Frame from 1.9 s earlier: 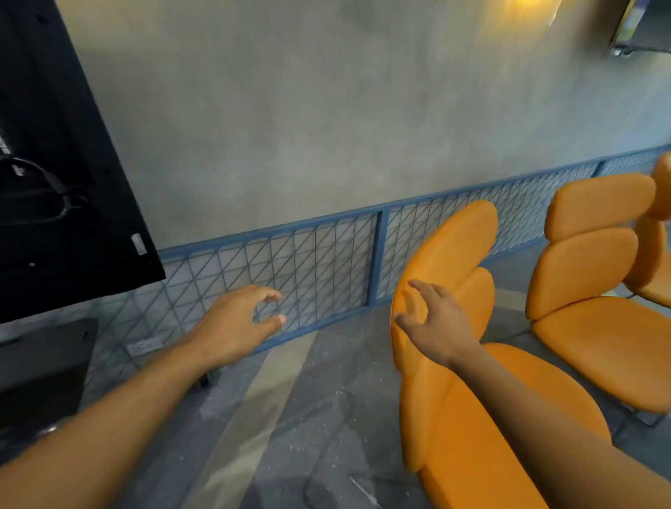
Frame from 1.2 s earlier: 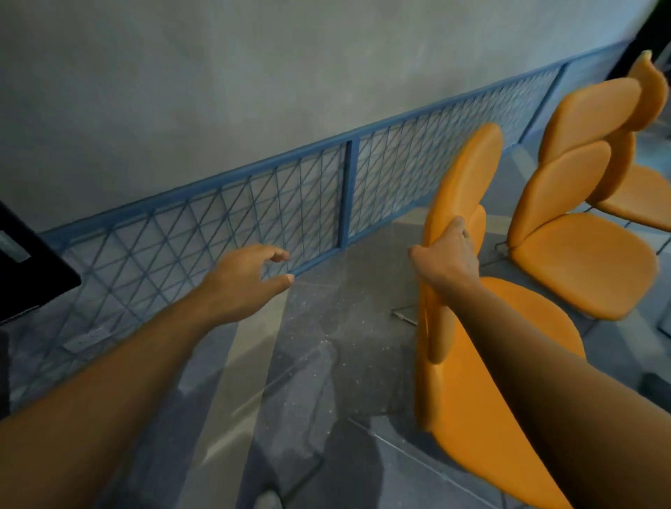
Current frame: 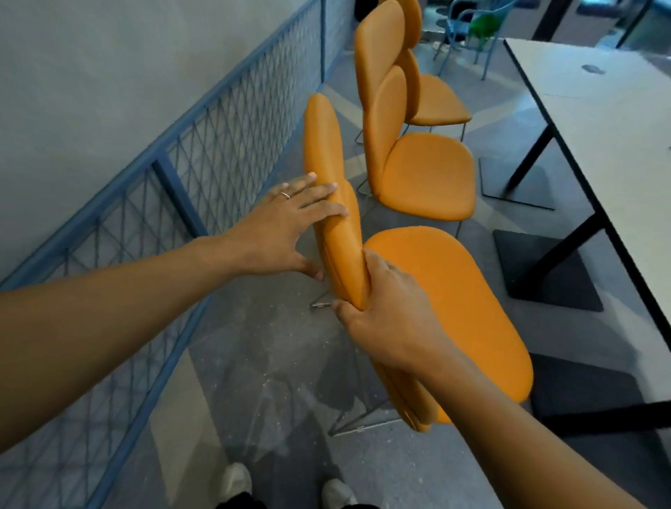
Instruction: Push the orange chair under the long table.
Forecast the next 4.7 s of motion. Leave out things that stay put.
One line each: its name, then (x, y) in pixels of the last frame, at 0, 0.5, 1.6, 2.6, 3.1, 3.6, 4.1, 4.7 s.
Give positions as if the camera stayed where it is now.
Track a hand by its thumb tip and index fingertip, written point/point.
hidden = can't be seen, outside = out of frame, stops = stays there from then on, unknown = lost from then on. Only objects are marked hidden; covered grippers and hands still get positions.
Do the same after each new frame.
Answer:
orange padded chair: (404, 289) (373, 280) (361, 261) (352, 246) (365, 250) (373, 249) (385, 241) (424, 253)
left hand: (329, 279)/(348, 210) (320, 257)/(348, 201) (312, 249)/(336, 208) (303, 214)/(330, 187) (327, 205)/(361, 180) (331, 197)/(372, 175) (355, 172)/(395, 155) (406, 190)/(443, 167)
right hand: (332, 300)/(358, 262) (325, 282)/(356, 243) (313, 259)/(363, 300) (301, 243)/(340, 298) (296, 205)/(333, 275) (321, 215)/(362, 239) (344, 202)/(375, 234) (400, 218)/(440, 248)

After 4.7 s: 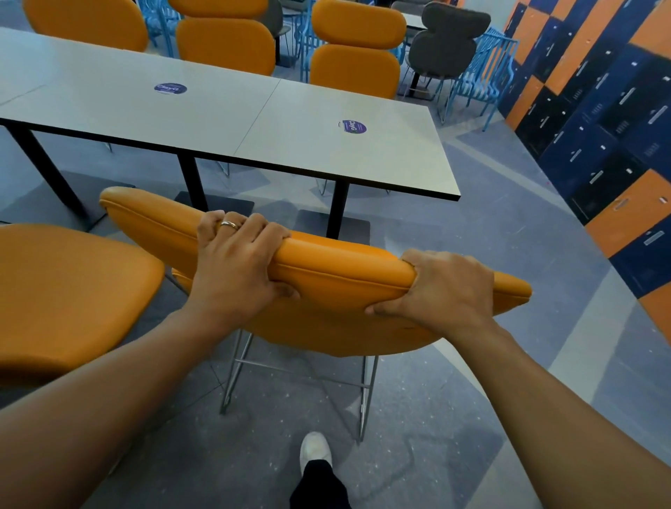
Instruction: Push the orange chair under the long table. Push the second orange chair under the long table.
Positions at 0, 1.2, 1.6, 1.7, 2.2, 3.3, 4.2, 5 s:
orange padded chair: (320, 299) (330, 180) (333, 173) (330, 175) (315, 173) (334, 162) (336, 162) (174, 193)
left hand: (302, 290)/(281, 240) (307, 171)/(300, 135) (302, 170)/(299, 136) (302, 172)/(300, 136) (279, 171)/(281, 135) (316, 159)/(310, 130) (301, 129)/(296, 110) (100, 252)/(93, 242)
right hand: (364, 301)/(398, 270) (348, 172)/(373, 160) (346, 174)/(373, 165) (346, 175)/(372, 165) (342, 178)/(372, 171) (376, 165)/(399, 155) (356, 134)/(362, 129) (171, 267)/(177, 258)

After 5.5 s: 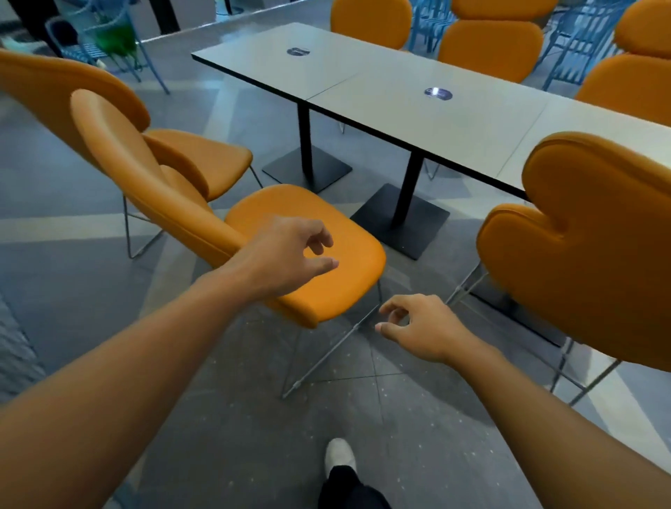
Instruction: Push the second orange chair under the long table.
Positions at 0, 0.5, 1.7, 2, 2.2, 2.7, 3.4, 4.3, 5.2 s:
orange padded chair: (236, 231) (231, 237) (219, 226) (250, 235) (272, 232) (306, 226) (290, 221) (272, 211) (304, 188)
left hand: (340, 260)/(333, 242) (191, 181)/(184, 168) (145, 215)/(158, 169) (186, 219)/(193, 175) (229, 219)/(223, 177) (299, 208)/(281, 173) (228, 191)/(233, 140) (204, 179)/(210, 143) (272, 154)/(269, 124)
right hand: (375, 322)/(379, 311) (284, 251)/(291, 240) (157, 220)/(203, 216) (209, 216)/(257, 210) (254, 208)/(295, 205) (333, 204)/(357, 190) (263, 197)/(300, 184) (225, 182)/(289, 191) (303, 149)/(348, 155)

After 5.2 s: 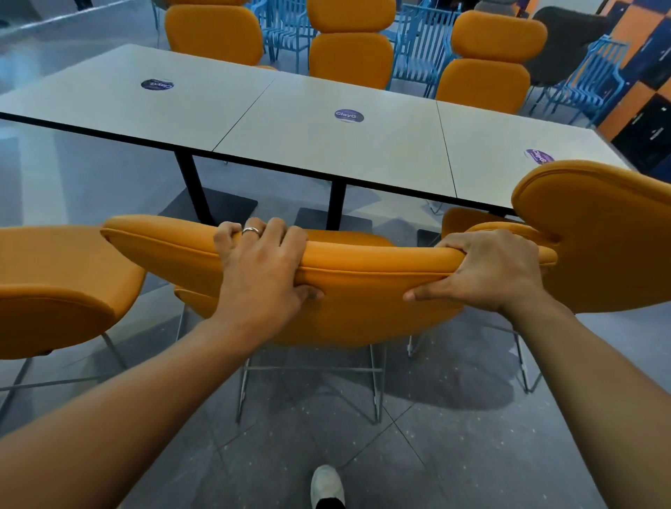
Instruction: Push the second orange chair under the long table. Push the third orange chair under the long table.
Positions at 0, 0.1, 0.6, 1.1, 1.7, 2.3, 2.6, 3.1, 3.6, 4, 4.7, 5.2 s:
orange padded chair: (320, 289) (326, 279) (345, 235) (345, 235) (339, 218) (344, 211) (348, 212) (228, 208) stops
orange padded chair: (47, 294) (47, 294) (47, 294) (47, 294) (47, 294) (47, 294) (47, 294) (47, 294) (47, 294) (47, 294) outside outside
left hand: (325, 288)/(301, 244) (331, 271)/(308, 227) (351, 216)/(331, 181) (348, 219)/(327, 177) (333, 192)/(316, 159) (336, 176)/(322, 143) (336, 175)/(323, 134) (285, 200)/(270, 169) (78, 308)/(71, 280) outside outside outside
right hand: (411, 284)/(431, 257) (413, 267)/(433, 245) (419, 209)/(437, 196) (404, 216)/(420, 187) (379, 191)/(405, 172) (379, 174)/(405, 156) (379, 176)/(406, 156) (336, 172)/(338, 158) (180, 292)/(188, 275) (56, 325)/(73, 305) outside outside

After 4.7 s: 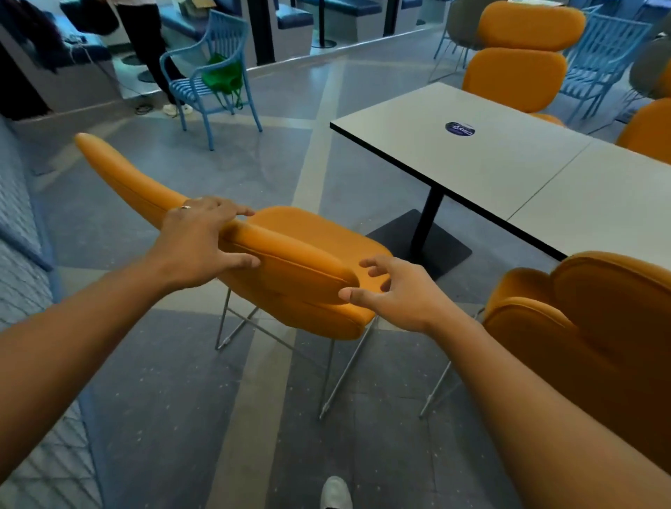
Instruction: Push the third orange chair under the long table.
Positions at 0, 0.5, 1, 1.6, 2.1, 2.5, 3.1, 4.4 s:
orange padded chair: (278, 273) (244, 259) (239, 252) (253, 249) (280, 239) (296, 238) (294, 239) (281, 273)
left hand: (260, 259)/(253, 208) (197, 240)/(203, 198) (186, 244)/(194, 204) (210, 237)/(208, 205) (276, 232)/(258, 202) (301, 228)/(283, 198) (241, 227)/(236, 183) (207, 243)/(212, 207)
right hand: (340, 291)/(358, 258) (250, 255)/(272, 226) (221, 254)/(272, 245) (254, 243)/(303, 237) (320, 228)/(358, 222) (346, 221)/(377, 214) (316, 229)/(352, 212) (250, 281)/(314, 289)

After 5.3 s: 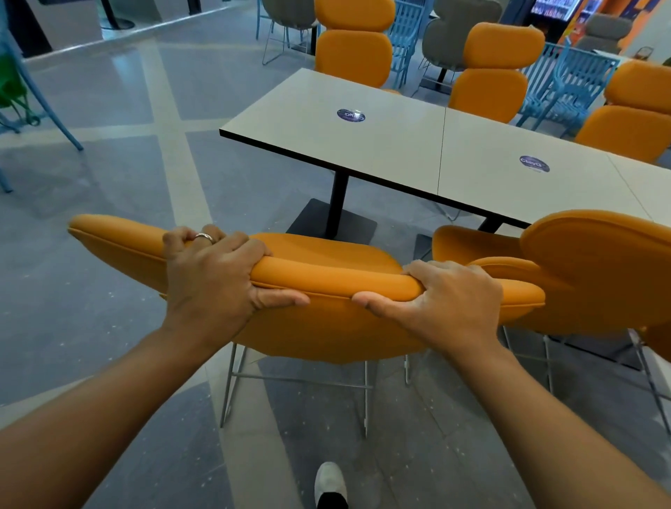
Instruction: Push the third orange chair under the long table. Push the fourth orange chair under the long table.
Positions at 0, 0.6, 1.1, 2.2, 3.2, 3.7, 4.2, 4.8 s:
orange padded chair: (315, 304) (329, 231) (342, 185) (347, 153) (328, 251) stops
left hand: (307, 292)/(260, 265) (321, 203)/(284, 189) (344, 163)/(309, 157) (334, 130)/(313, 124) (173, 74)/(172, 76) (127, 67)/(128, 70) (145, 53)/(146, 57) (149, 31)/(149, 32)
right hand: (366, 294)/(410, 293) (367, 205)/(404, 218) (383, 159)/(407, 175) (369, 131)/(390, 147) (228, 77)/(239, 90) (165, 66)/(179, 78) (177, 67)/(186, 77) (178, 40)/(184, 49)

